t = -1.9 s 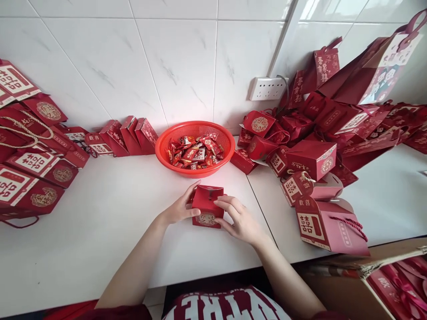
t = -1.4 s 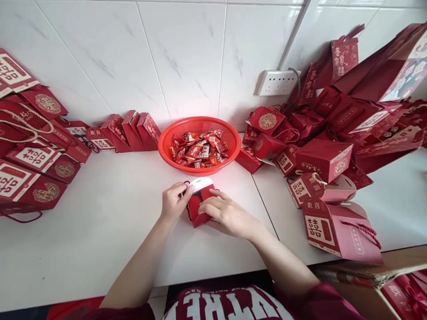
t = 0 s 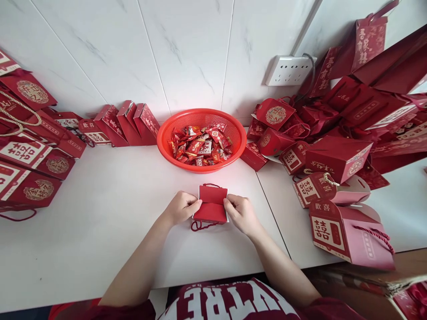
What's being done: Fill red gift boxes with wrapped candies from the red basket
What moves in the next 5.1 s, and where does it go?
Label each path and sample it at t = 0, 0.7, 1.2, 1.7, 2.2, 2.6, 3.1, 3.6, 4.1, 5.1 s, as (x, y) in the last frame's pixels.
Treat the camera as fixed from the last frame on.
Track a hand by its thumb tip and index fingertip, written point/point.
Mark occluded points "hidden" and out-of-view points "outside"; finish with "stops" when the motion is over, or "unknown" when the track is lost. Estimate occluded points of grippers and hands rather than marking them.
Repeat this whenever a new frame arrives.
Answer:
red candy packet with cartoon couple: hidden hidden hidden hidden hidden (214, 152) (215, 151) (212, 147) (216, 142) (196, 151)
left hand: (200, 201)/(185, 207) (201, 200)/(204, 200) (194, 207)/(204, 223) (203, 224)/(208, 217) (200, 203)/(203, 194) (191, 187)/(182, 175) (191, 186)/(197, 188) (189, 185)/(194, 187) (170, 178)/(174, 188) (198, 163)/(201, 159)
right hand: (225, 200)/(235, 210) (231, 209)/(223, 197) (230, 196)/(239, 207) (230, 195)/(238, 210) (217, 150)/(216, 151) (206, 158)/(208, 153) (214, 148)/(210, 146) (213, 145)/(211, 140) (219, 141)/(219, 136) (206, 161)/(215, 167)

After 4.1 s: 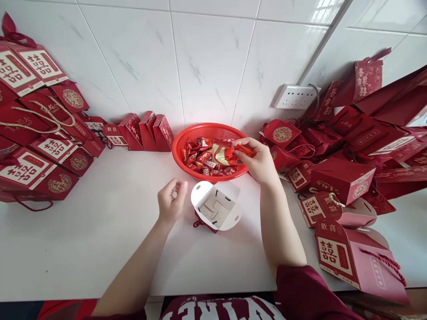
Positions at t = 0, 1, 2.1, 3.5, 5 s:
red candy packet with cartoon couple: (230, 153) (214, 158) (223, 158) (221, 166) (226, 209)
left hand: (186, 182)/(187, 192) (215, 170)/(216, 167) (214, 177)/(215, 178) (212, 181)/(207, 188) (204, 194)/(213, 180)
right hand: (234, 152)/(233, 148) (223, 168)/(229, 175) (221, 176)/(221, 185) (234, 167)/(236, 179) (234, 186)/(227, 188)

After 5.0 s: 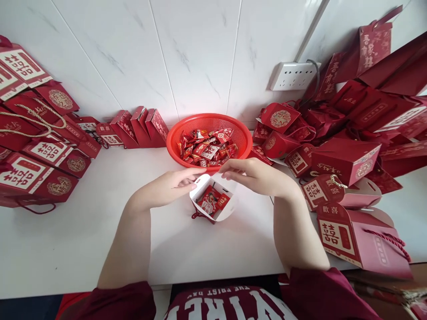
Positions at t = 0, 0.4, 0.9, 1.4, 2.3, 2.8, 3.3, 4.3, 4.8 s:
red gift box with red cord: (212, 199) (215, 199) (214, 197) (216, 205) (214, 207) (158, 187) (130, 152) (98, 112) (96, 111)
left hand: (197, 185)/(207, 170) (204, 204)/(205, 173) (210, 197)/(206, 176) (206, 197)/(211, 188) (214, 229)/(215, 204) (155, 198)/(148, 183) unknown
right hand: (227, 175)/(220, 177) (255, 168)/(251, 171) (238, 191)/(238, 178) (231, 239)/(219, 206) (222, 206)/(215, 186) (217, 208)/(212, 190) (216, 208)/(207, 196) (218, 203)/(209, 194) (216, 208)/(207, 197)

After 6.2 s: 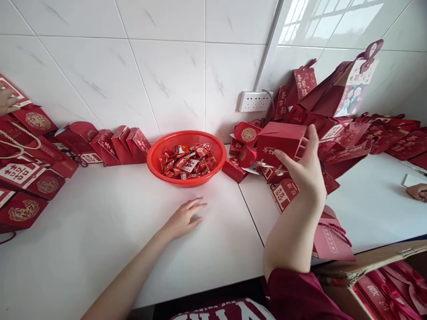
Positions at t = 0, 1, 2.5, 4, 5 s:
red gift box with gold cord: hidden (193, 200) (189, 208) (187, 212) (192, 217)
left hand: (202, 216)/(208, 202) (191, 216)/(192, 200) (184, 212)/(186, 211) (172, 215)/(183, 188) (175, 207)/(176, 216)

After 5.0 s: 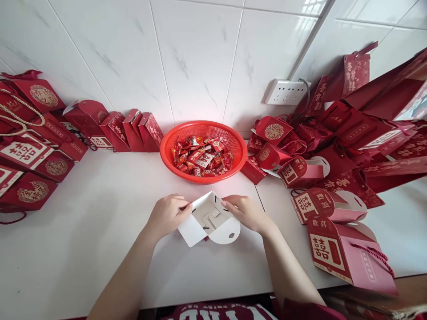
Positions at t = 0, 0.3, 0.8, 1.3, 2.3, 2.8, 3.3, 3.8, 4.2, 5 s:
red and gold candy packet with bride and groom: hidden hidden hidden hidden (228, 166) (215, 178) (214, 179) (214, 181) (212, 183) (214, 185)
left hand: (190, 205)/(190, 215) (189, 198)/(194, 186) (191, 201)/(200, 194) (190, 200)/(200, 194) (194, 169)/(202, 176) (207, 176)/(205, 190) (208, 176)/(211, 185) (209, 188)/(214, 186) (209, 190)/(215, 187) (211, 188)/(220, 179)
right hand: (225, 200)/(223, 209) (234, 164)/(229, 162) (201, 155)/(199, 151) (194, 144)/(198, 141) (239, 175)/(245, 134) (224, 185)/(212, 160) (224, 191)/(217, 163) (224, 192)/(219, 162) (220, 195)/(214, 170) (224, 183)/(216, 164)

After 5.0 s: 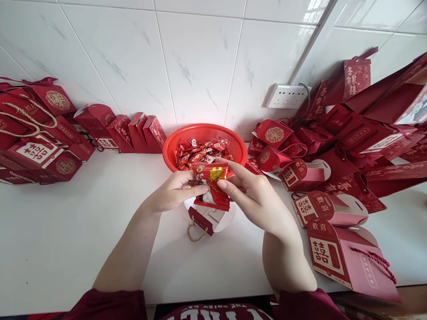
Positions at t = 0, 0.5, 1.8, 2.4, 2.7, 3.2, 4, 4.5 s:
red gift box with gold cord: (210, 218) (210, 218) (208, 215) (205, 211) (207, 213) (206, 212) (201, 225) (201, 225)
red and gold candy packet with bride and groom: (211, 185) (214, 181) (209, 215) (203, 220) (206, 214) (206, 214) hidden hidden
small orange-red wrapped candy: hidden hidden hidden hidden hidden hidden (208, 207) (219, 210)
left hand: (209, 187)/(218, 180) (209, 201)/(207, 200) (199, 221)/(211, 197) (198, 218)/(207, 201) (198, 213)/(207, 193) (199, 212)/(207, 198) (215, 193)/(209, 213) (212, 209)/(211, 222)
right hand: (220, 183)/(214, 165) (223, 173)/(216, 169) (218, 190)/(212, 193) (206, 222)/(203, 223) (221, 170)/(213, 173) (210, 168)/(211, 164) (209, 215)/(216, 220) (224, 216)/(231, 229)

